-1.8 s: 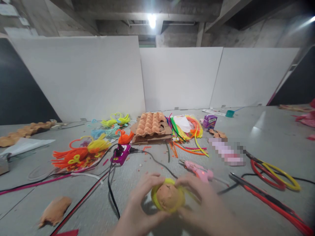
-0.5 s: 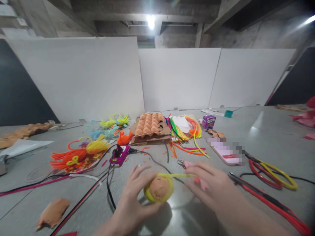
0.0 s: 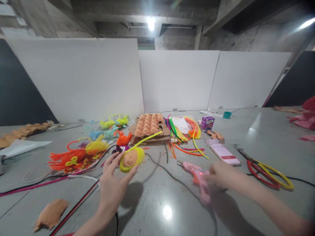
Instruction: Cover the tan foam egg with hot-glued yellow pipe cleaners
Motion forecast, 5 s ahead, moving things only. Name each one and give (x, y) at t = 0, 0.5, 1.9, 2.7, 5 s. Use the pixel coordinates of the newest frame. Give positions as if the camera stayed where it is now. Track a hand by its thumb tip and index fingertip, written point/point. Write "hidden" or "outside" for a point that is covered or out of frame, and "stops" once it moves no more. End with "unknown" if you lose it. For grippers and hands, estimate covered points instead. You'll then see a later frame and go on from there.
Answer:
tan foam egg wrapped with yellow pipe cleaner: (131, 159) (134, 162) (151, 182) (152, 183) (151, 180)
pink hot glue gun: (198, 176) (196, 173) (186, 173) stops
left hand: (136, 162)/(127, 153) (136, 165)/(131, 154) (147, 185)/(148, 170) (150, 186)/(150, 172) (148, 184)/(148, 170)
right hand: (204, 172)/(216, 181) (196, 173)/(203, 178) (191, 183)/(191, 187) (193, 183)/(192, 183) (195, 183)/(193, 181)

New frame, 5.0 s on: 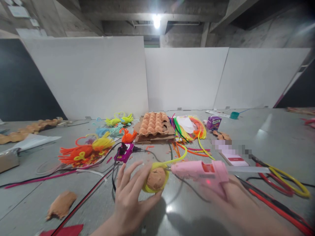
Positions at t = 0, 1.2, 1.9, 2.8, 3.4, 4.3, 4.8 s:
tan foam egg wrapped with yellow pipe cleaner: (156, 178) (153, 175) (153, 174) (147, 167) (148, 169) (164, 189) (166, 191)
pink hot glue gun: (204, 174) (203, 176) (201, 179) (206, 158) (200, 163) (201, 169) (201, 169)
left hand: (153, 181)/(154, 168) (151, 179)/(151, 165) (151, 177)/(148, 163) (146, 170)/(142, 157) (147, 172)/(144, 158) (157, 193)/(161, 176) (159, 194)/(163, 178)
right hand: (202, 183)/(199, 181) (203, 183)/(199, 181) (201, 189)/(188, 177) (202, 154)/(200, 160) (195, 164)/(195, 168) (201, 173)/(190, 162) (199, 188)/(184, 186)

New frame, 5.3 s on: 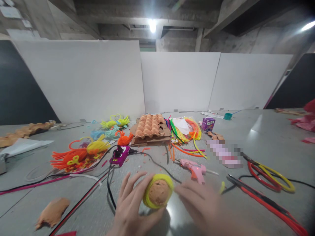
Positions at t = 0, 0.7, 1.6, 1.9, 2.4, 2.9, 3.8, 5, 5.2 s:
tan foam egg wrapped with yellow pipe cleaner: (159, 191) (158, 191) (171, 196) (173, 210) (175, 217) (177, 221) stops
left hand: (153, 195)/(153, 176) (156, 200)/(152, 182) (164, 213)/(162, 196) (170, 229)/(161, 199) (165, 231)/(169, 194) outside/(171, 208) outside/(169, 210) (165, 227)/(170, 220) (163, 227)/(170, 220)
right hand: (188, 193)/(174, 194) (179, 199)/(166, 192) (181, 187)/(172, 188) (179, 197)/(171, 200) (181, 200)/(173, 206) (182, 202)/(175, 213) (183, 205)/(181, 212) (187, 232)/(180, 213) (187, 232)/(179, 213)

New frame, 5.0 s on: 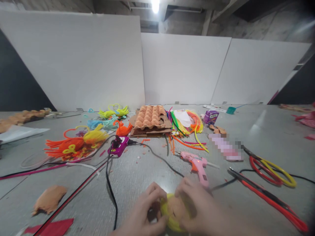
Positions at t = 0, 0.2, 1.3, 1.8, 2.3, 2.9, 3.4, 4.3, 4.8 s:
tan foam egg wrapped with yellow pipe cleaner: (175, 211) (175, 211) (175, 211) (175, 211) (175, 207) (169, 195) (164, 198) (162, 193) (164, 195)
red and black scissors: (265, 195) (265, 195) (265, 195) (265, 195) (265, 195) (265, 195) (265, 195) (256, 187) (258, 186)
left hand: (163, 218)/(168, 212) (161, 217)/(169, 211) (166, 218)/(167, 202) (169, 231)/(170, 197) (164, 222)/(167, 195) (170, 204)/(164, 186) (168, 219)/(161, 184) (157, 206)/(164, 184) (161, 209)/(166, 190)
right hand: (186, 223)/(179, 205) (185, 223)/(179, 205) (188, 224)/(180, 206) (181, 227)/(179, 206) (180, 216)/(179, 204) (177, 202)/(174, 199) (176, 219)/(161, 209) (239, 182)/(232, 175) (249, 186)/(237, 174)

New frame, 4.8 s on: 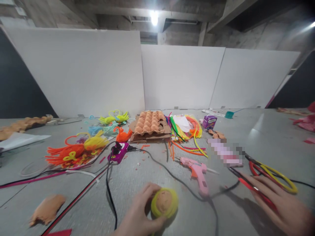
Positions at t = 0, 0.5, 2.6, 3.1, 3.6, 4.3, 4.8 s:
red and black scissors: (258, 192) (185, 189) hidden hidden (183, 220) (185, 214) (183, 215)
left hand: (161, 217)/(166, 197) (162, 222)/(159, 187) (164, 218)/(159, 192) (165, 210)/(157, 190) stops
right hand: (250, 192)/(237, 180) (185, 193)/(174, 191) unknown

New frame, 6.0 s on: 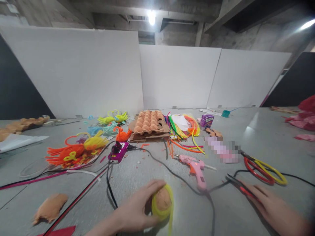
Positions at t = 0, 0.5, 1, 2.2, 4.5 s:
tan foam egg wrapped with yellow pipe cleaner: (162, 201) (165, 203) (165, 204) (146, 179) (159, 196)
pink hot glue gun: (195, 167) (195, 167) (195, 167) (194, 167) (200, 190)
red and black scissors: (249, 192) (261, 200) stops
left hand: (157, 221)/(169, 184) (167, 229)/(169, 192) (161, 225)/(167, 188) (150, 185)/(142, 170) (153, 205)/(155, 181)
right hand: (252, 191)/(239, 187) (196, 205)/(183, 200) (181, 194)/(170, 195) (195, 165)/(204, 175) (201, 202)/(196, 197)

